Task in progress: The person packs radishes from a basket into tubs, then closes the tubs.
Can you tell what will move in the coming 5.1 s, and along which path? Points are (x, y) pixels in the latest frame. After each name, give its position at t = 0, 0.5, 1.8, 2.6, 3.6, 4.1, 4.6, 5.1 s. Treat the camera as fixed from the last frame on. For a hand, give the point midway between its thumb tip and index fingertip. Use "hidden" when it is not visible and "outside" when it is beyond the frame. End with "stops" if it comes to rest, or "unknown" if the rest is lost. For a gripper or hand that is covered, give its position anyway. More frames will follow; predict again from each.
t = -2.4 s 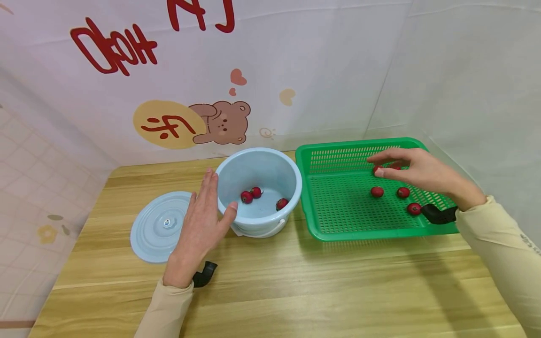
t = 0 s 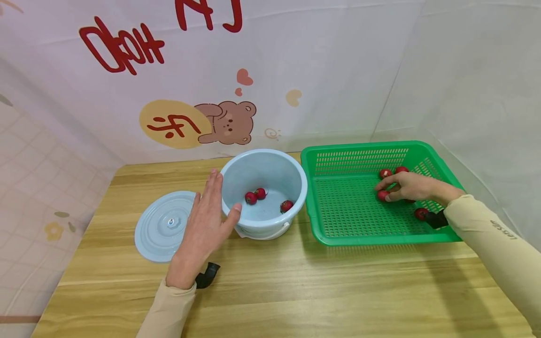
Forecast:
red radish: (383, 195) (384, 190) (386, 167) (366, 170) (304, 184) (283, 191) (281, 194) (247, 210)
right hand: (383, 196) (385, 189) (391, 166) (372, 168) (305, 185) (283, 194) (279, 197) (277, 201)

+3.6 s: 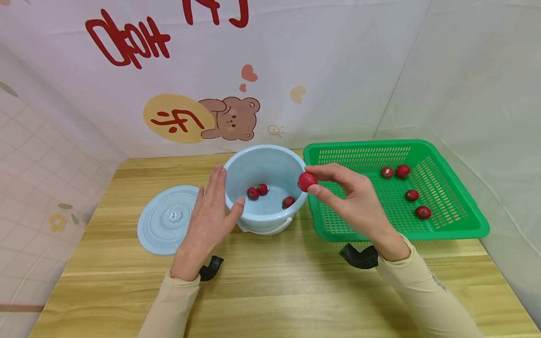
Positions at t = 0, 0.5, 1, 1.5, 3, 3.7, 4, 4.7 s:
red radish: (307, 181) (286, 188) (283, 190) (250, 206) stops
right hand: (309, 183) (286, 191) (283, 193) (281, 197) (379, 155) (389, 154) (388, 159) (388, 165)

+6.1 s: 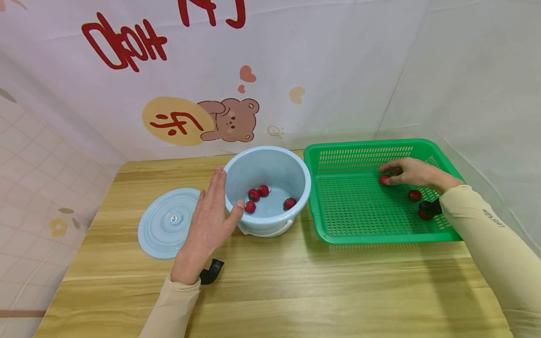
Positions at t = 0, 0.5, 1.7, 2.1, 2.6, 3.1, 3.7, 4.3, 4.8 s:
red radish: (385, 179) (385, 180) (377, 164) (368, 164) (349, 169) (320, 180) (285, 192) (277, 197) (269, 200)
right hand: (384, 177) (384, 182) (379, 161) (372, 160) (354, 166) (324, 178) (288, 191) (276, 197) (284, 202)

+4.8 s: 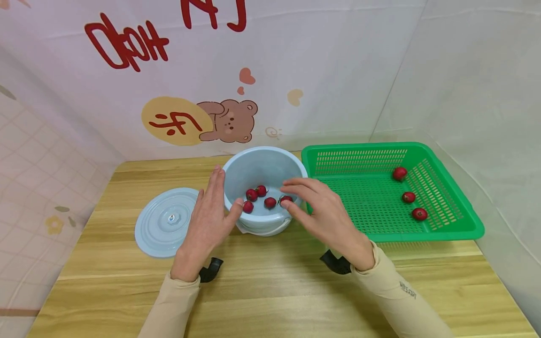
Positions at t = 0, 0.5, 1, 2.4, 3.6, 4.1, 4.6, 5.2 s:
red radish: (399, 174) (399, 174) (399, 174) (399, 174) (394, 175) (377, 189) (366, 191) (365, 195)
right hand: (282, 200) (330, 190) (373, 166) (394, 157) (394, 167) (382, 173) (369, 188) (361, 195)

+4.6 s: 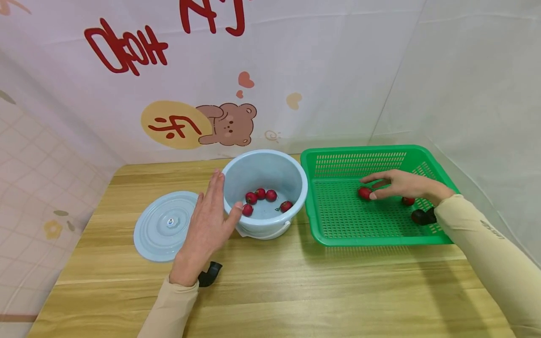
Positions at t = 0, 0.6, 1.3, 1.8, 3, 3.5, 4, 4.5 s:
red radish: (365, 193) (364, 197) (361, 192) (361, 181) (341, 170) (323, 174) (302, 182) (281, 190)
right hand: (369, 190) (360, 197) (362, 193) (361, 182) (343, 170) (324, 177) (303, 184) (280, 193)

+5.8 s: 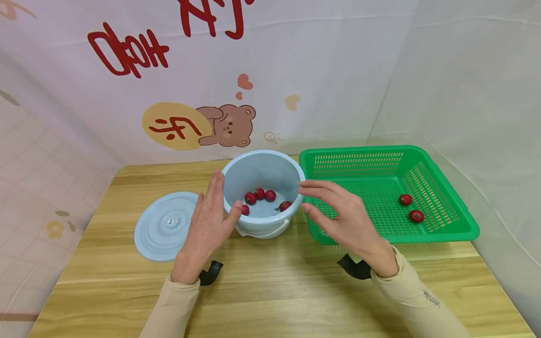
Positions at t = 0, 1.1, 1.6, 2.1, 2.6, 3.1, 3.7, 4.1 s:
right hand: (302, 202) (402, 191) (402, 204) (401, 207) (403, 206) (403, 205) stops

